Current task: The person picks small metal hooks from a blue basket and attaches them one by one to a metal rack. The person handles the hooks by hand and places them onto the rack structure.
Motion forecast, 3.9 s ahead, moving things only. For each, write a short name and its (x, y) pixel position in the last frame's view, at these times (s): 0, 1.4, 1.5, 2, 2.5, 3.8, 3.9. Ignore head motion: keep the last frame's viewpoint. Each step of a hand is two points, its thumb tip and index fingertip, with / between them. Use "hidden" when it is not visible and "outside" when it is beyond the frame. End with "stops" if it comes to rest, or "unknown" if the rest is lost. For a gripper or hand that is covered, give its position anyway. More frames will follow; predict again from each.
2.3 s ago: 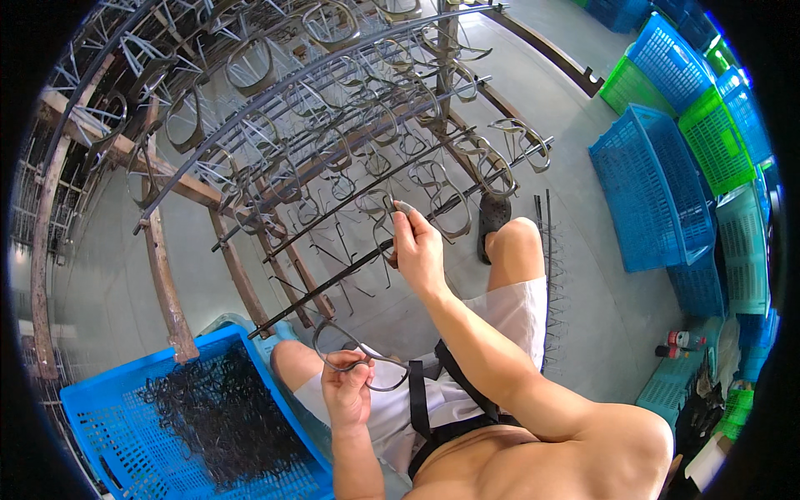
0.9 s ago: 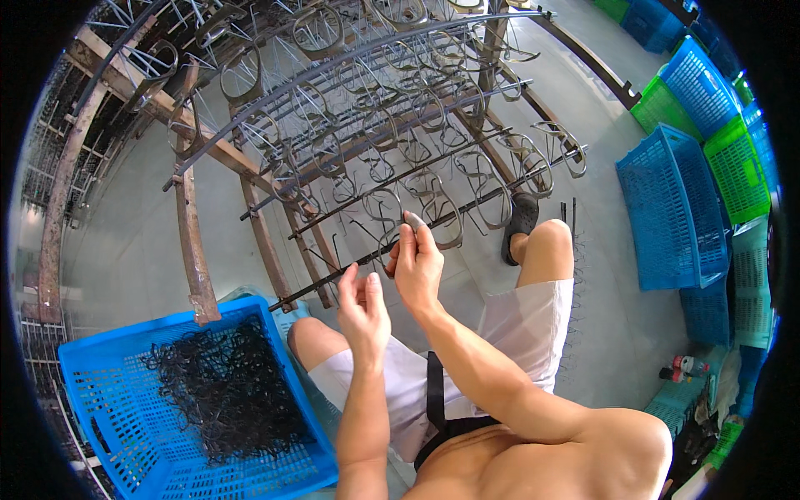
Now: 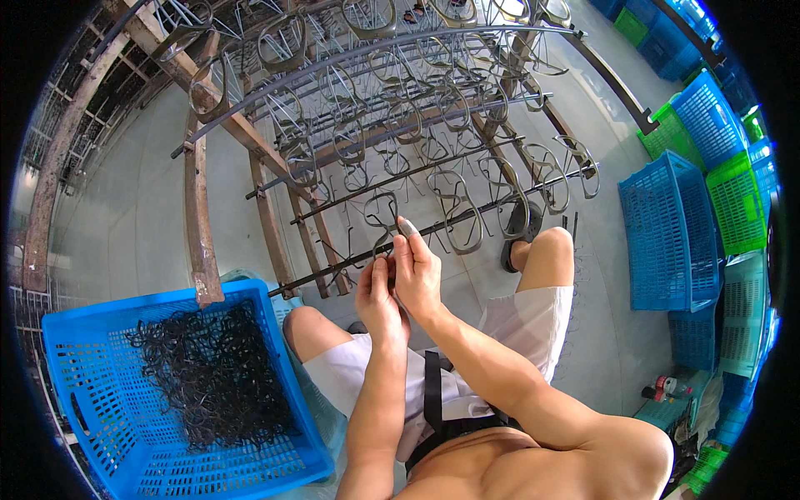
dark eyeglass frame: hidden hidden hidden (294, 360) (344, 304) (342, 248) (344, 247)
dark eyeglass frame: hidden hidden hidden (280, 375) (317, 378) (313, 277) (314, 277)
left hand: (378, 262)/(385, 257) (264, 359)/(263, 364) (258, 358)/(255, 362) (300, 380)/(283, 377) (320, 386)/(310, 391) (324, 277)/(330, 268) (323, 278)/(329, 269)
right hand: (398, 239)/(400, 219) (411, 264)/(420, 223) (392, 294)/(387, 259) (296, 358)/(302, 339) (343, 302)/(331, 298) (361, 254)/(363, 239) (362, 253)/(365, 239)

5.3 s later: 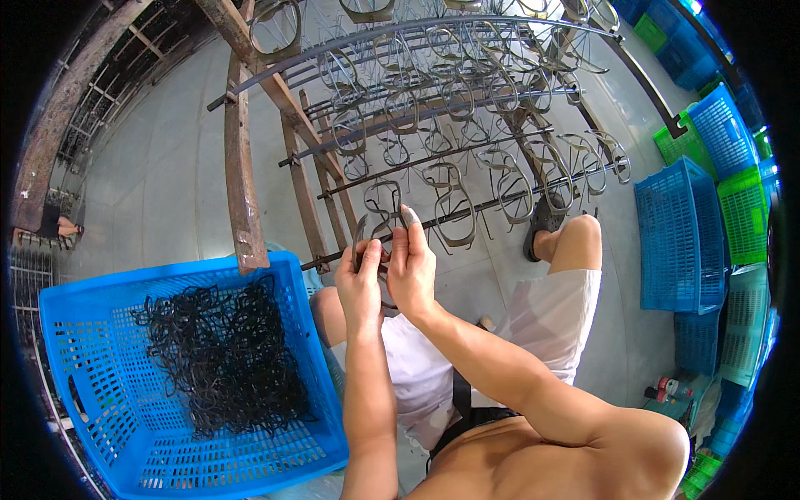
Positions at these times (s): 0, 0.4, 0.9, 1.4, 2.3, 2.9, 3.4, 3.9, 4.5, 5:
dark eyeglass frame: (385, 222) (402, 240) stops
dark eyeglass frame: (368, 260) (378, 266) (388, 319) (513, 270) (598, 208) (606, 172) (594, 165) (597, 164) (587, 158) (587, 154)
left hand: (372, 243)/(378, 245) (381, 251)/(384, 257) (395, 339)/(370, 317) (390, 209)/(372, 221) (283, 376)/(270, 369) (277, 407)/(267, 395) (230, 362)/(236, 365) (259, 361)/(262, 364) (260, 354)/(253, 360) (256, 350)/(256, 355)
right hand: (398, 232)/(403, 211) (407, 275)/(424, 235) (421, 351)/(411, 311) (524, 281)/(513, 266) (623, 220)/(616, 199) (630, 179)/(626, 174) (615, 173)/(610, 166) (613, 174)/(609, 166) (597, 164)/(592, 159) (596, 162)/(593, 156)

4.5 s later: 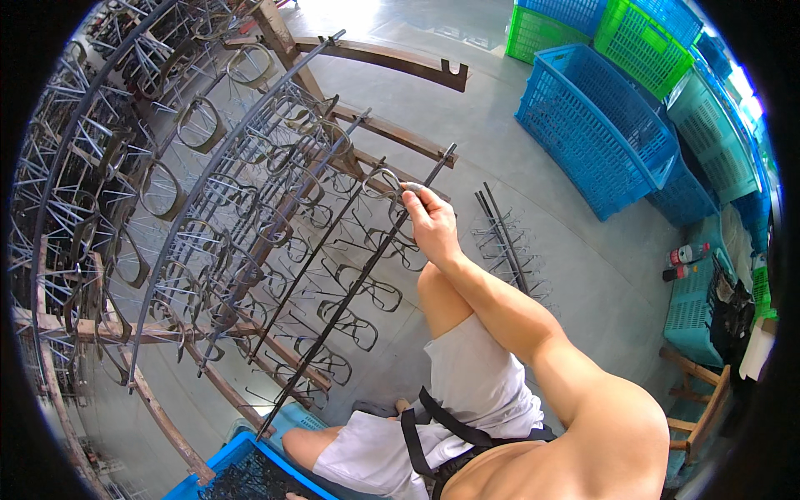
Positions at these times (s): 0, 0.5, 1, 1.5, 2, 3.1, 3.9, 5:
dark eyeglass frame: hidden hidden hidden hidden outside (374, 238) (368, 239) (360, 247)
dark eyeglass frame: hidden hidden hidden hidden (253, 499) (340, 437) (340, 427) (344, 423)
dark eyeglass frame: hidden hidden hidden hidden (253, 499) (365, 425) (363, 414) (366, 413)
dark eyeglass frame: hidden hidden hidden hidden (253, 499) (323, 452) (323, 442) (327, 439)
left hand: (284, 494)/(286, 497) (276, 494)/(282, 495) (281, 497)/(287, 497) (273, 497)/(279, 493) outside (348, 455)/(340, 443) (348, 443)/(338, 433) (349, 441)/(342, 427)
right hand: (406, 196)/(402, 191) (404, 194)/(402, 186) (416, 183)/(408, 178) (421, 206)/(414, 178) (317, 451)/(317, 445) (395, 223)/(386, 217) (385, 232)/(377, 222) (376, 244)/(370, 232)

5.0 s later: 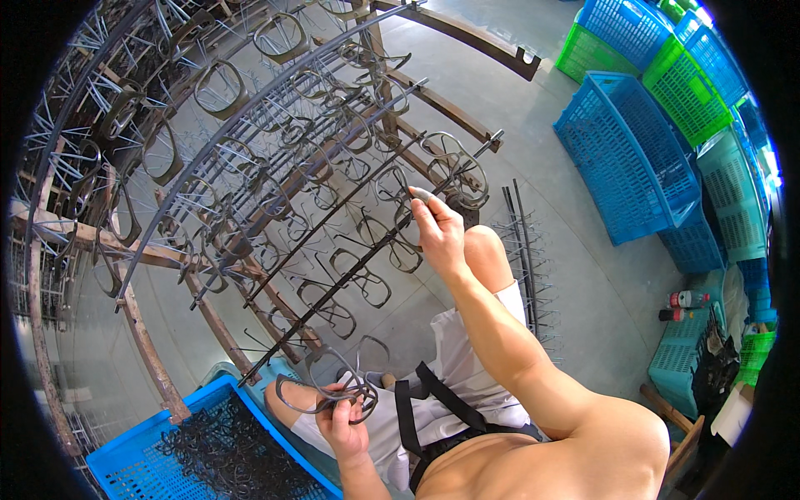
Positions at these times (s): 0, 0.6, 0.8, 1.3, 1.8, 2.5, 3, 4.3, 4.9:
dark eyeglass frame: (341, 381) (347, 380) (346, 378) (347, 376) (342, 347) (335, 355) (388, 313) (366, 237) (362, 234)
dark eyeglass frame: (366, 374) (372, 375) (370, 373) (373, 370) (363, 344) (357, 350) (366, 366) (381, 359) (376, 360)
dark eyeglass frame: (320, 395) (324, 396) (321, 395) (323, 394) (323, 381) (330, 395) (339, 387) stops
left hand: (343, 401)/(338, 386) (349, 401)/(345, 388) (348, 399)/(343, 386) (352, 399)/(347, 383) (349, 370)/(342, 363) (348, 378)/(343, 369) (366, 382)/(359, 372) (367, 389)/(355, 381) (364, 390)/(353, 384)
right hand: (415, 202)/(411, 191) (425, 193)/(419, 182) (433, 191)/(425, 181) (429, 195)/(422, 183) (376, 362)/(369, 331) (363, 356)/(355, 333) (393, 294)/(384, 284) (383, 231)/(379, 219) (376, 230)/(372, 219)

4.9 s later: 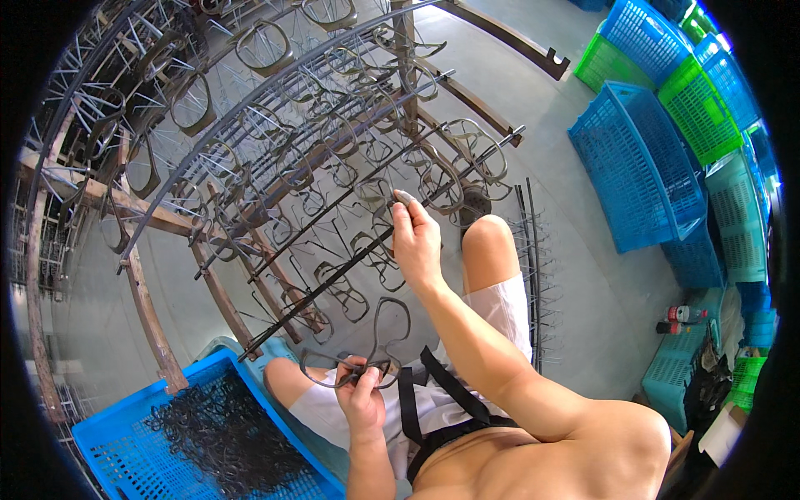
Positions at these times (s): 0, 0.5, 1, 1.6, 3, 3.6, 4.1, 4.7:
dark eyeglass frame: (386, 340) (389, 336) (363, 342) (379, 341) (343, 252) (336, 254) (353, 252) (353, 252)
dark eyeglass frame: (344, 367) (343, 366) (331, 372) (321, 375) (252, 362) (256, 363) (300, 387) (307, 286)
left hand: (372, 371)/(361, 364) (373, 368)/(362, 360) (359, 375)/(348, 370) (362, 379)/(346, 372) (252, 348)/(253, 341) (256, 349)/(257, 341) (294, 383)/(286, 378) (261, 345)/(252, 340)
right hand: (398, 209)/(394, 198) (391, 217)/(388, 203) (403, 227)/(406, 206) (377, 358)/(368, 298) (354, 253)/(350, 239) (345, 258)/(343, 243) (350, 311)/(355, 268) (323, 287)/(321, 270)

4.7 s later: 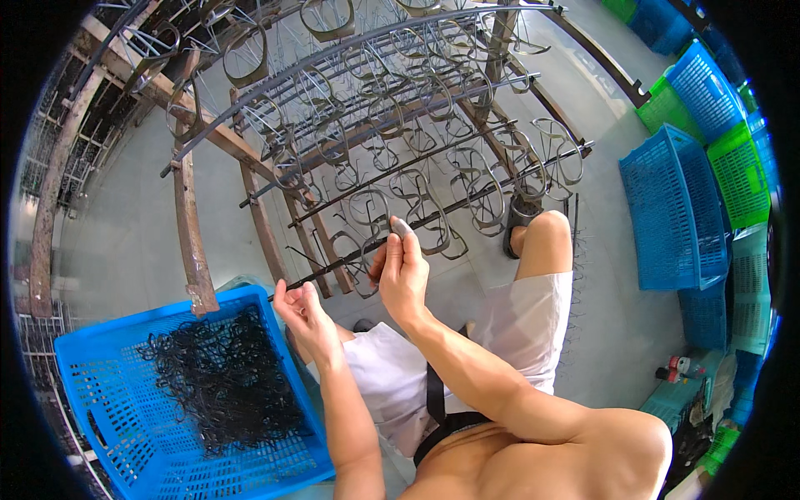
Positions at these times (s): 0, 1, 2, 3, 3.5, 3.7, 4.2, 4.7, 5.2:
left hand: (305, 286)/(293, 279) (308, 283)/(315, 276) (272, 337)/(261, 337) (298, 293)/(293, 280) (306, 289)/(314, 278) (308, 289)/(314, 279) (310, 286)/(316, 278) (301, 284)/(310, 283) (315, 279)/(321, 280)
right hand: (391, 239)/(390, 222) (363, 247)/(367, 224) (412, 330)/(402, 299) (349, 278)/(345, 254) (332, 278)/(336, 255) (329, 281)/(337, 256) (333, 277)/(341, 251) (324, 281)/(325, 254) (336, 277)/(339, 249)

